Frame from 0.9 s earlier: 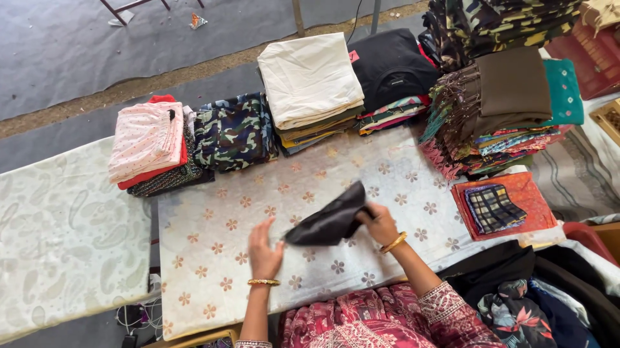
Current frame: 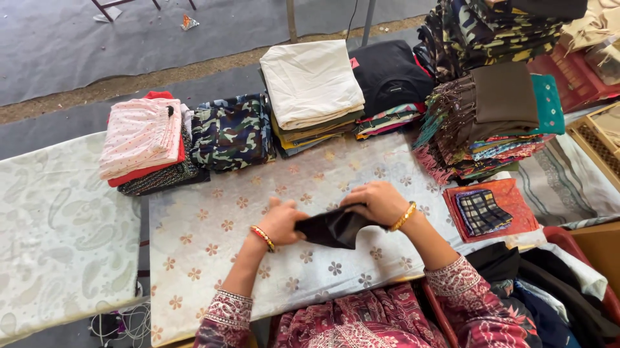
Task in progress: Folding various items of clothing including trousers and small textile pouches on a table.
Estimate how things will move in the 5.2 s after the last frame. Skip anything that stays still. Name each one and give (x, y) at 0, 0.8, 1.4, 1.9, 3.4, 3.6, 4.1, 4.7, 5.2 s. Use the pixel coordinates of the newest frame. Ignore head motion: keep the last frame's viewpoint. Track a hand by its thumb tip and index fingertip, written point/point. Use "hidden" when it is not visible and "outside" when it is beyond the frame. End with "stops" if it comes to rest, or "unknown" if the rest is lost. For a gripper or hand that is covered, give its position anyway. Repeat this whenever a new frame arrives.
small black cloth: (336, 226) (321, 203) (319, 220) (315, 214) (312, 212) (311, 213) (314, 218) (299, 218) (295, 222)
left hand: (304, 240)/(312, 222) (283, 244)/(289, 240) (278, 233)/(273, 239) (279, 221)/(270, 220) (299, 230)/(285, 211) (320, 241)/(314, 217) (333, 250)/(322, 223) (298, 221)/(294, 212) (280, 232)/(281, 213)
right hand: (350, 208)/(345, 203) (372, 239)/(367, 236) (359, 217)/(365, 217) (356, 205)/(360, 203) (348, 215)/(353, 198) (350, 229)/(357, 206) (352, 225)/(360, 225) (300, 243)/(298, 233) (312, 249)/(307, 234)

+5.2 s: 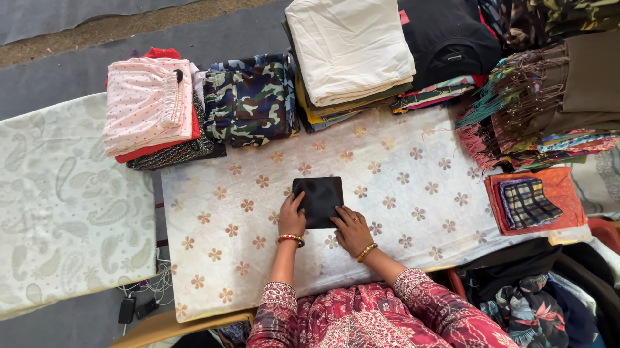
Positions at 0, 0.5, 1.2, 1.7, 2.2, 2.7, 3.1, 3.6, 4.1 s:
small black cloth: (318, 202) (318, 201) (328, 203) (329, 201) (329, 199) (330, 198) (323, 198) (372, 202) outside
left hand: (301, 211)/(302, 191) (303, 217)/(301, 193) (316, 219)/(310, 199) (322, 228)/(323, 191) (319, 235)/(314, 183) (318, 237)/(316, 186) (309, 229)/(280, 207) (298, 239)/(278, 217) (297, 238)/(278, 217)
right hand: (336, 233)/(332, 217) (342, 228)/(335, 216) (352, 217)/(346, 199) (354, 225)/(331, 186) (357, 223)/(336, 177) (349, 218)/(354, 182) (341, 203)/(351, 187) (393, 206)/(390, 201) outside

